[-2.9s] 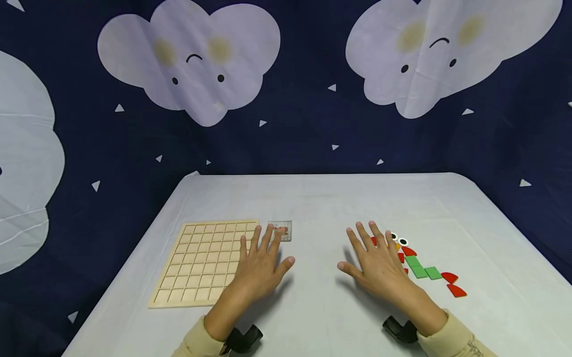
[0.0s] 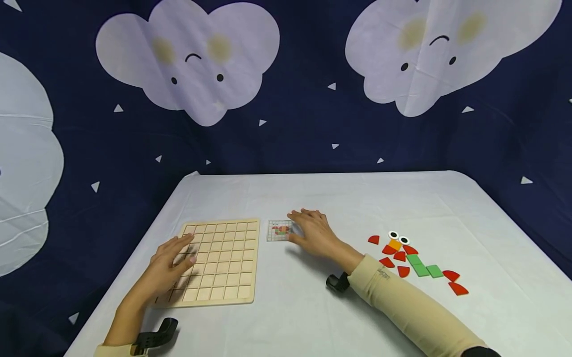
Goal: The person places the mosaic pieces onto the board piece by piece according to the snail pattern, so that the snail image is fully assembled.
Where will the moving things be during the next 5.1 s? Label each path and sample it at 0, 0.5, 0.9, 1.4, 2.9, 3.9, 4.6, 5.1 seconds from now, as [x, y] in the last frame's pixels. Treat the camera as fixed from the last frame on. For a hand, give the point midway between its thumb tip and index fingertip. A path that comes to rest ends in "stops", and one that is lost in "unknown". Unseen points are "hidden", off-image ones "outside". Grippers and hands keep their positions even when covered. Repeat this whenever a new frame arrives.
wooden grid board: [209, 261] [209, 261] [209, 261] [209, 261] [244, 263] [300, 258] [320, 254] [322, 254]
snail pattern card: [280, 230] [280, 230] [280, 230] [279, 231] [312, 235] [361, 229] [370, 225] [370, 225]
left hand: [194, 247] [182, 249] [176, 252] [174, 257] [205, 260] [260, 254] [280, 249] [281, 249]
right hand: [287, 226] [281, 226] [279, 227] [279, 230] [316, 236] [365, 229] [373, 226] [375, 224]

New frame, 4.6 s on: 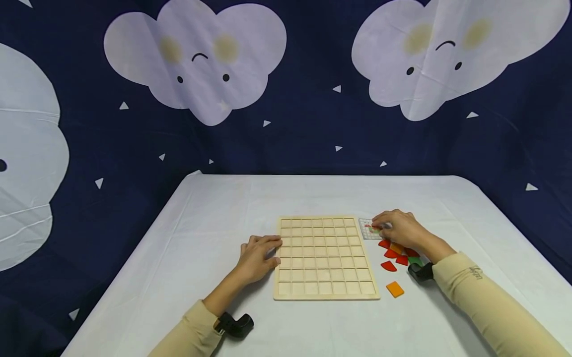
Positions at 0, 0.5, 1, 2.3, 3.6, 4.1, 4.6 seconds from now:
red quarter-circle piece: [402, 260] [402, 260] [402, 260] [402, 260] [397, 263] [391, 257] [362, 242]
right hand: [377, 229] [378, 227] [386, 232] [408, 260] [395, 266] [390, 259] [362, 244]

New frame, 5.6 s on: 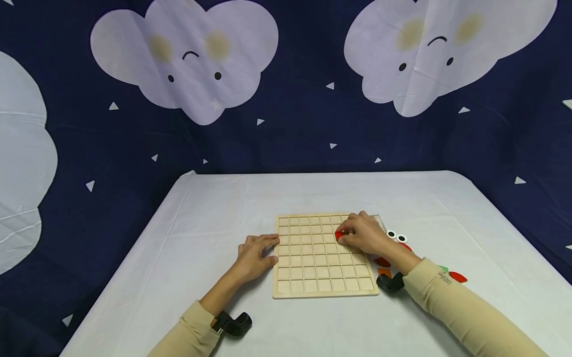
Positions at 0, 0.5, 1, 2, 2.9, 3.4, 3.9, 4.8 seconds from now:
red quarter-circle piece: hidden hidden [416, 267] [417, 265] [406, 271] [407, 272] [396, 264] [345, 244]
right hand: [338, 238] [339, 236] [366, 233] [411, 267] [406, 274] [407, 275] [395, 267] [344, 248]

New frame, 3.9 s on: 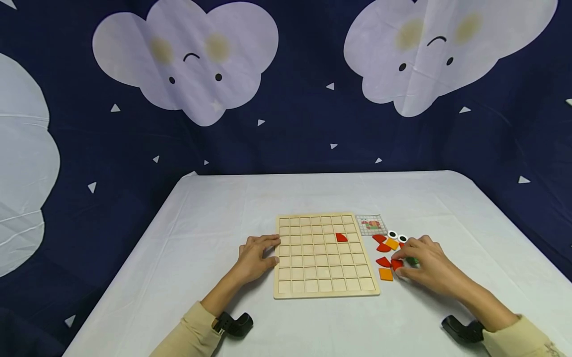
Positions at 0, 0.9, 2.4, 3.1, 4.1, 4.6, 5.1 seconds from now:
red quarter-circle piece: [397, 264] [345, 244] stops
orange square piece: [386, 275] [386, 275] [386, 275] [385, 273] [385, 276] [381, 272] [351, 246]
right hand: [395, 267] [344, 248] [381, 268] [386, 277] [385, 279] [382, 274] [353, 248]

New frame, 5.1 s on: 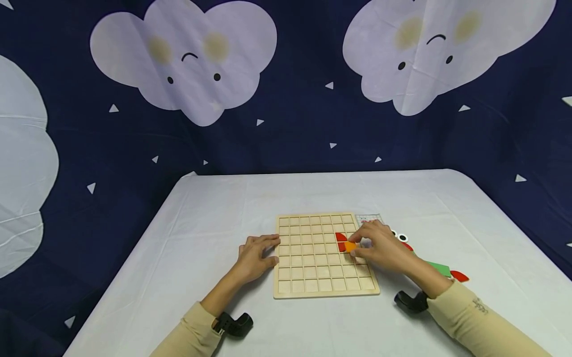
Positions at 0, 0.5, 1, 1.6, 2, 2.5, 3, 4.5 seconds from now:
orange square piece: [350, 246] [333, 234] stops
orange square piece: [391, 242] [391, 242] [391, 242] [391, 242] [391, 242] [391, 242] [391, 242] [380, 238]
right hand: [352, 248] [333, 235] [329, 236] [329, 238] [341, 229] [379, 234] [395, 244] [384, 240]

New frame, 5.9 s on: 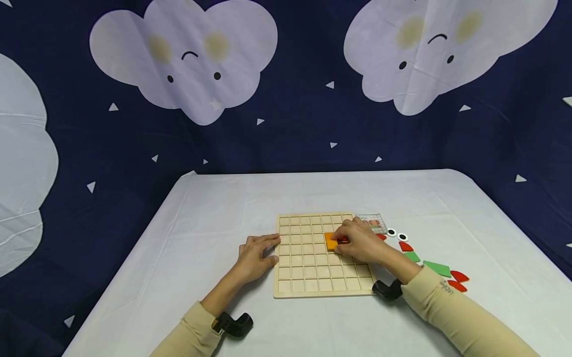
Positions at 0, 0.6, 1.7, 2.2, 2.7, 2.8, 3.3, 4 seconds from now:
right hand: [334, 246] [334, 248] [381, 248] [390, 249] [383, 249] [384, 250] [393, 256] [383, 252]

